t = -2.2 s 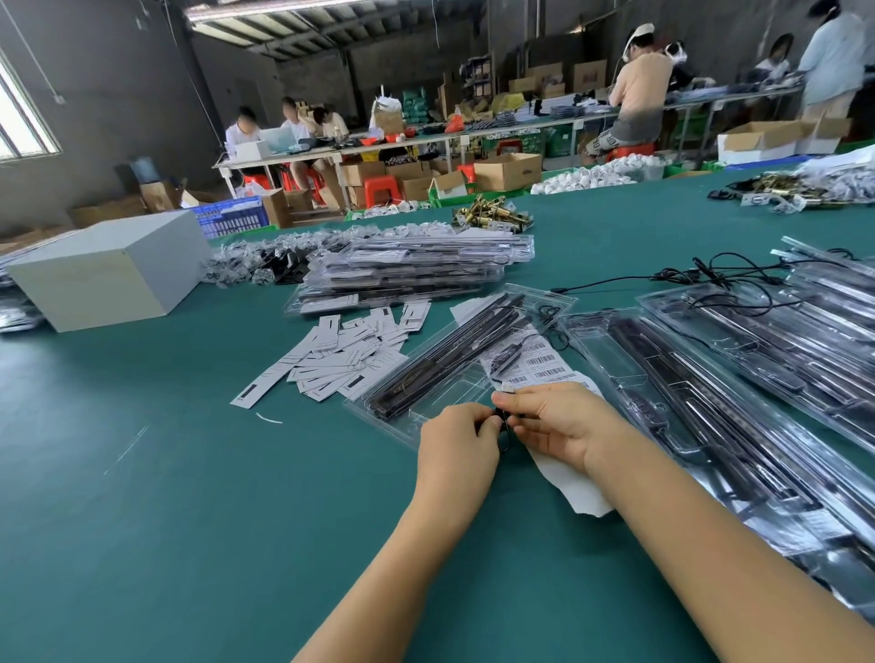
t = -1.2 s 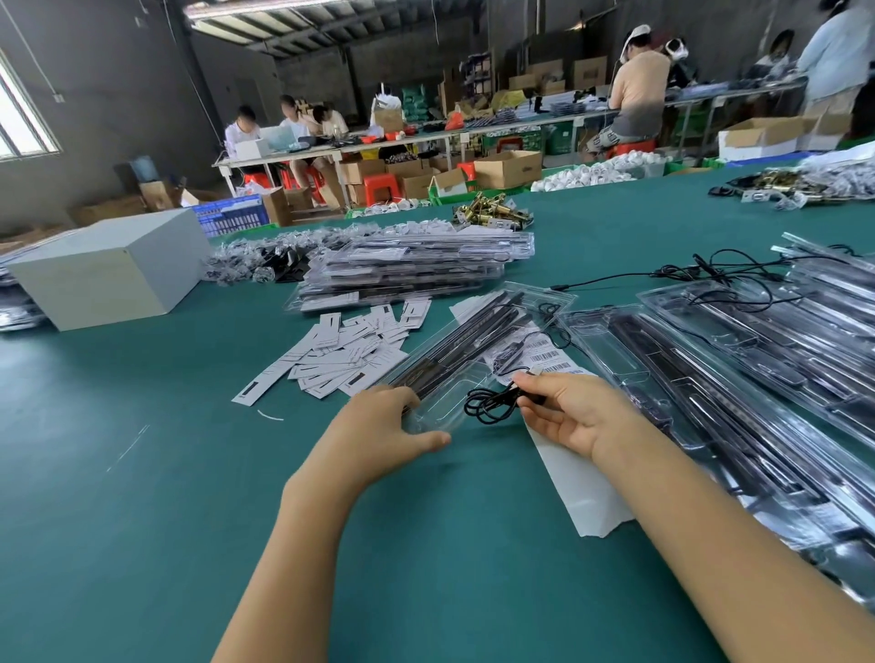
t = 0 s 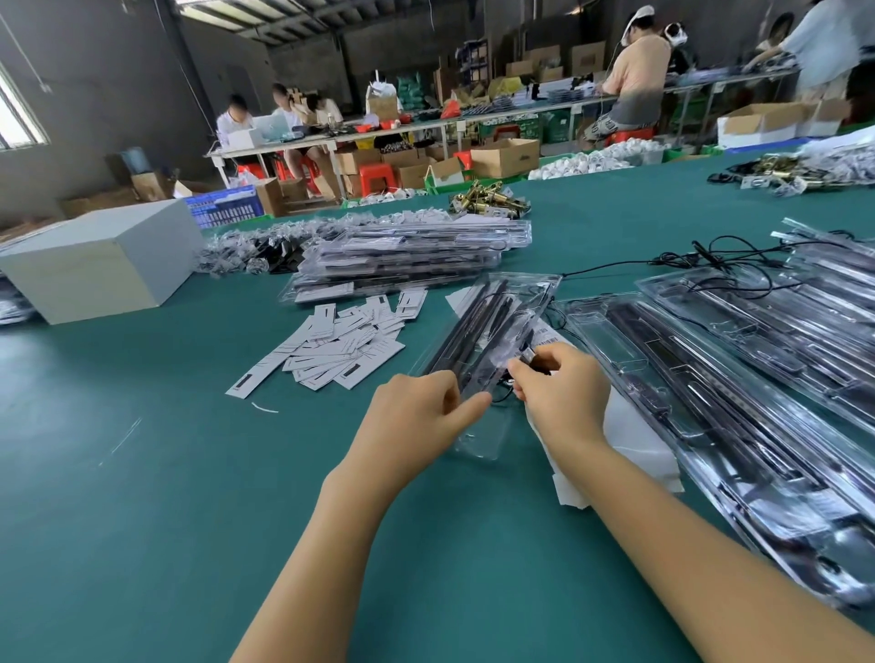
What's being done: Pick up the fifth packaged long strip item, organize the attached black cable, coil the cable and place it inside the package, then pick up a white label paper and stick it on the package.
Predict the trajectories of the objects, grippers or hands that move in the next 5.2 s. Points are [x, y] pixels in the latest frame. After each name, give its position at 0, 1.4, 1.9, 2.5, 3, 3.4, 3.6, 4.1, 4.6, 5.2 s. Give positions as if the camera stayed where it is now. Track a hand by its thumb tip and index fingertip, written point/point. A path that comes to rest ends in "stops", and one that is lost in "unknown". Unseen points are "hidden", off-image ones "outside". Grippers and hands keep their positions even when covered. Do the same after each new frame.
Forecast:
coiled black cable: [507, 383] [485, 395] [499, 379] [491, 391] [492, 390] [490, 383] [488, 383] [489, 386] [492, 385] [489, 391]
left hand: [485, 391]/[448, 414] [472, 379]/[439, 411] [489, 398]/[448, 422] [501, 411]/[483, 393] [504, 413]/[485, 404] [502, 405]/[487, 395] [503, 405]/[479, 405] [503, 420]/[491, 409] [511, 442]/[494, 410] [503, 428]/[493, 410]
right hand: [512, 358]/[519, 373] [490, 412]/[491, 406] [477, 397]/[480, 402] [491, 402]/[503, 392] [489, 398]/[513, 381] [487, 398]/[498, 365] [487, 394]/[494, 367] [482, 401]/[504, 385] [492, 407]/[514, 374] [505, 402]/[504, 400]

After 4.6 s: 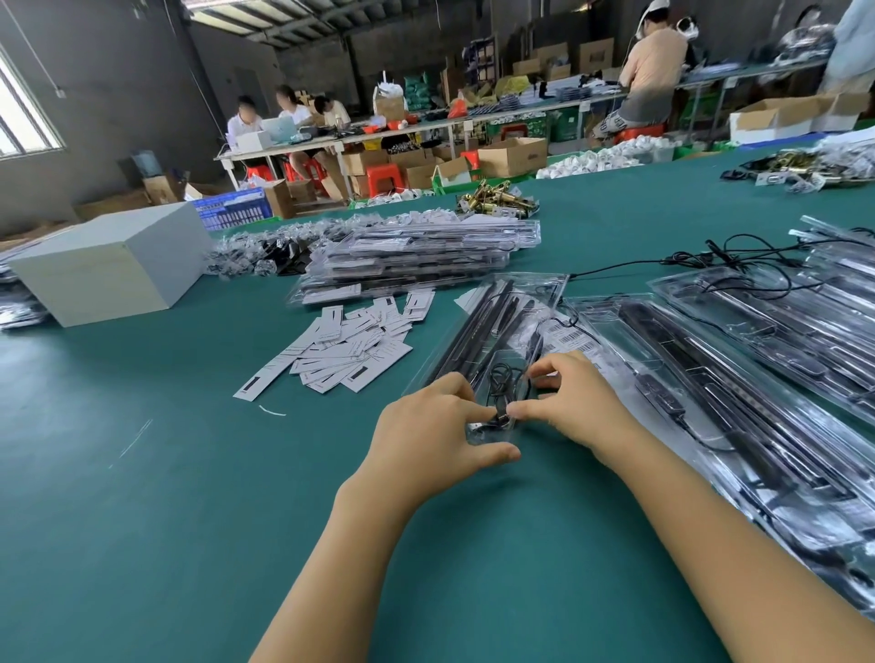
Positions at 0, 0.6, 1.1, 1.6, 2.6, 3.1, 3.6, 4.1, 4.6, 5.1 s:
clear blister package with dark strips: [488, 351] [489, 351] [471, 366] [478, 330] [472, 366] [488, 353] stops
white slotted paper card: [376, 365] [376, 365] [376, 365] [369, 377] [427, 271] [538, 385] [508, 391] stops
left hand: [521, 447]/[503, 414] [513, 433]/[502, 414] [517, 439]/[497, 423] [506, 434]/[492, 427] [512, 427]/[501, 415] [483, 399]/[485, 409] [471, 395]/[476, 407] [480, 400]/[483, 412] [515, 448]/[495, 416] [500, 452]/[502, 417]
right hand: [501, 411]/[523, 377] [515, 405]/[514, 404] [428, 327]/[442, 330] [370, 390]/[362, 366] [439, 252]/[439, 284] [549, 376]/[548, 377] [510, 382]/[519, 389] [501, 375]/[520, 388] [516, 389]/[521, 392] [520, 369]/[538, 400]

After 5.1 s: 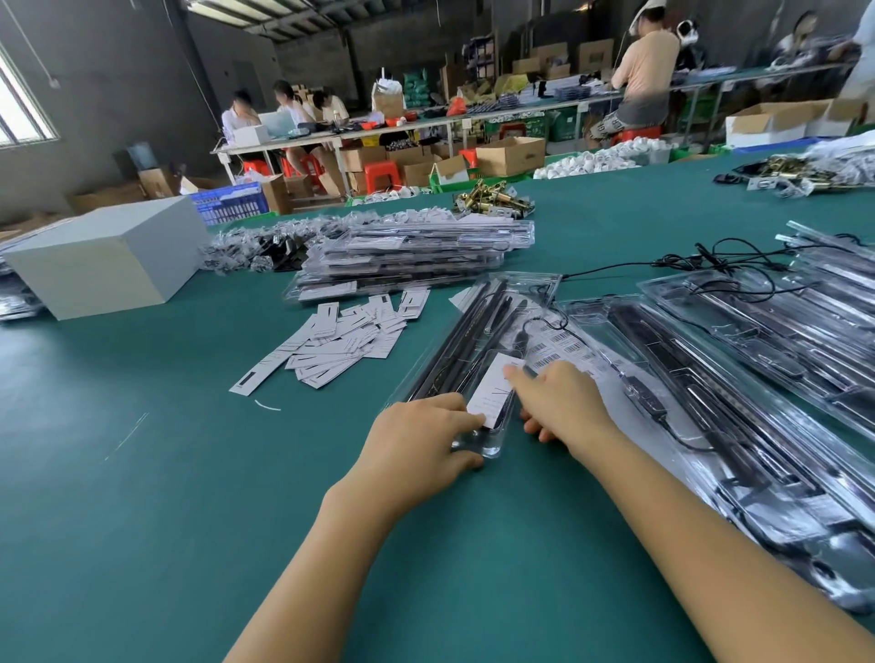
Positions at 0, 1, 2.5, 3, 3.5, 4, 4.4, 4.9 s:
clear blister package with dark strips: [477, 353] [486, 331] [474, 274] [469, 283] [474, 289] [474, 276] [468, 285] [460, 309]
white slotted paper card: [495, 390] [508, 352] [498, 342] [495, 344] [498, 348] [498, 345] [495, 346] [491, 354]
left hand: [489, 448]/[492, 414] [457, 366]/[422, 360] [470, 406]/[465, 395] [464, 404]/[460, 394] [463, 407]/[457, 391] [467, 402]/[461, 385] [465, 402]/[455, 384] [461, 399]/[443, 400]
right hand: [511, 368]/[527, 398] [488, 401]/[490, 383] [476, 405]/[470, 383] [468, 407]/[467, 385] [467, 413]/[468, 396] [471, 413]/[472, 387] [469, 414]/[468, 393] [457, 408]/[454, 400]

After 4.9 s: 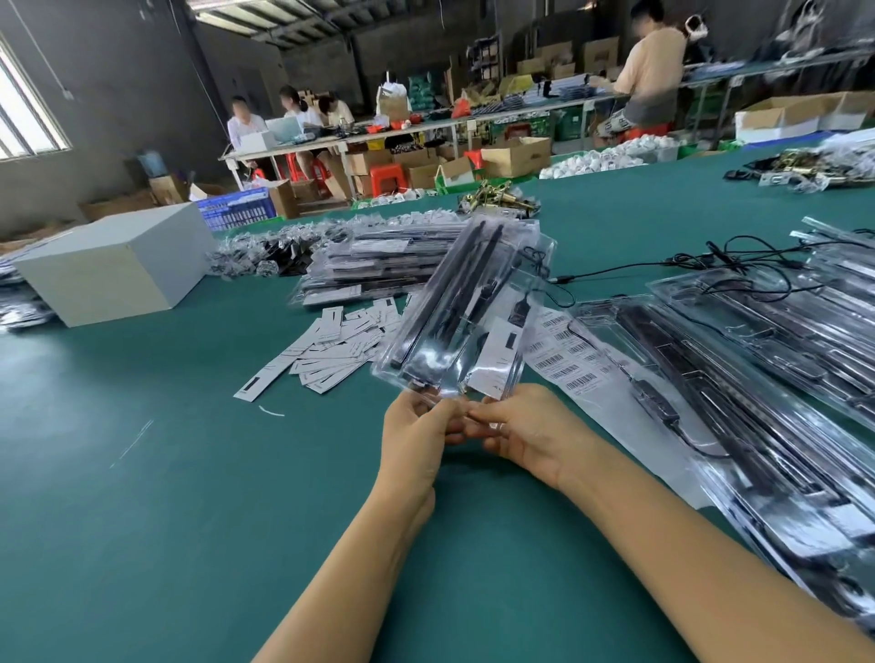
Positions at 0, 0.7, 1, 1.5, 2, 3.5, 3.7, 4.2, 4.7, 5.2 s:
clear blister package with dark strips: [465, 312] [467, 328] [466, 331] [470, 332] [470, 324] [434, 344] [425, 349] [422, 376] [417, 380] [419, 385]
coiled black cable: hidden hidden hidden hidden hidden [530, 342] [525, 353] [512, 375] [505, 382] [502, 392]
white slotted paper card: [496, 358] [491, 361] [489, 365] [491, 366] [505, 345] [516, 358] [511, 367] [507, 390] [503, 397] [504, 407]
left hand: [466, 404]/[448, 406] [460, 404]/[460, 399] [467, 421]/[473, 417] [471, 421]/[478, 417] [469, 383]/[463, 390] [335, 376]/[329, 379] [325, 382]/[319, 384] [262, 408]/[233, 423] [456, 403]/[452, 375] [461, 411]/[460, 381]
right hand: [462, 413]/[460, 405] [494, 403]/[471, 340] [503, 413]/[469, 345] [490, 425]/[479, 367] [489, 399]/[484, 359] [586, 331]/[587, 339] [576, 340]/[579, 347] [562, 372]/[564, 359] [560, 380]/[556, 370] [631, 379]/[616, 379]

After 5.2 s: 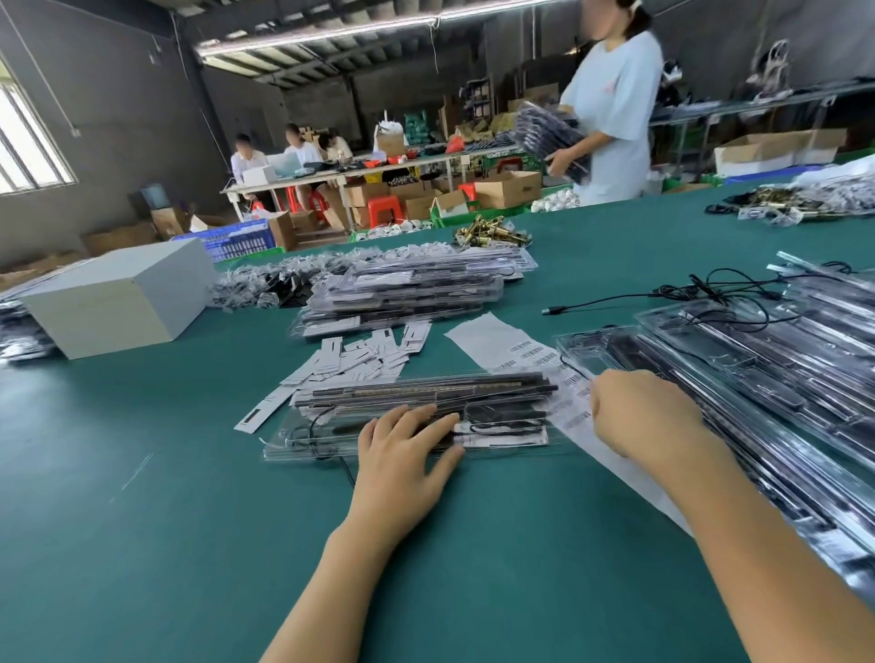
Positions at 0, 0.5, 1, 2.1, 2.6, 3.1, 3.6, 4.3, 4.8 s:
long white barcode label sheet: [571, 403] [571, 403] [552, 405] [562, 398] [558, 391] [515, 319] [485, 350] [481, 365] [473, 368]
left hand: [458, 441]/[457, 411] [450, 429]/[452, 410] [444, 423]/[449, 424] [444, 426]/[451, 426] [446, 426]/[451, 422] [455, 413]/[423, 376] [498, 380]/[468, 365] [481, 382]/[463, 365] [485, 381]/[464, 362]
right hand: [621, 408]/[606, 409] [587, 377]/[582, 381] [509, 356]/[522, 347] [503, 349]/[537, 322] [501, 344]/[521, 334] [512, 275]/[529, 274] [482, 339]/[509, 320] [490, 378]/[500, 363] [495, 376]/[497, 371]

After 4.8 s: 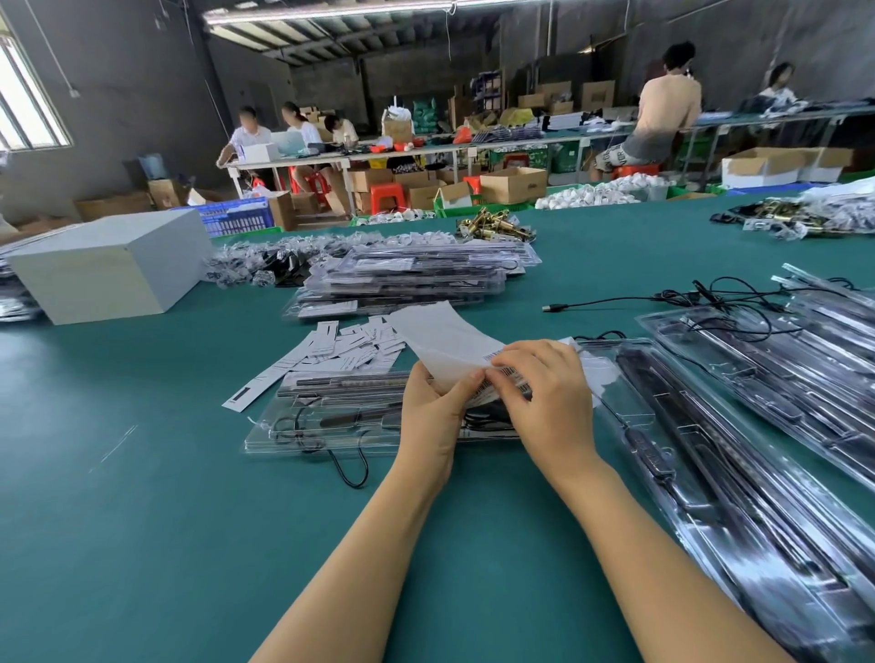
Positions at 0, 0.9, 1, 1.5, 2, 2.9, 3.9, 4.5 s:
clear blister package with dark strips: [396, 414] [396, 414] [396, 414] [396, 414] [396, 414] [425, 412] [432, 412] [440, 410]
long white barcode label sheet: [476, 358] [499, 350] [514, 356] [639, 409] [621, 392] stops
small white barcode sticker: [500, 369] [595, 289] [594, 284] [458, 323] [563, 354] [440, 363] [327, 418] [329, 424]
left hand: [483, 373]/[463, 353] [490, 376]/[475, 359] [499, 384]/[489, 383] [554, 454]/[561, 404] [355, 406]/[368, 389] [287, 426]/[297, 417] [303, 405]/[307, 418] [306, 416]/[294, 420]
right hand: [494, 369]/[497, 364] [603, 305]/[602, 303] [598, 305]/[598, 298] [473, 321]/[479, 311] [561, 356]/[567, 348] [445, 355]/[454, 344] [345, 405]/[349, 399] [353, 408]/[347, 399]

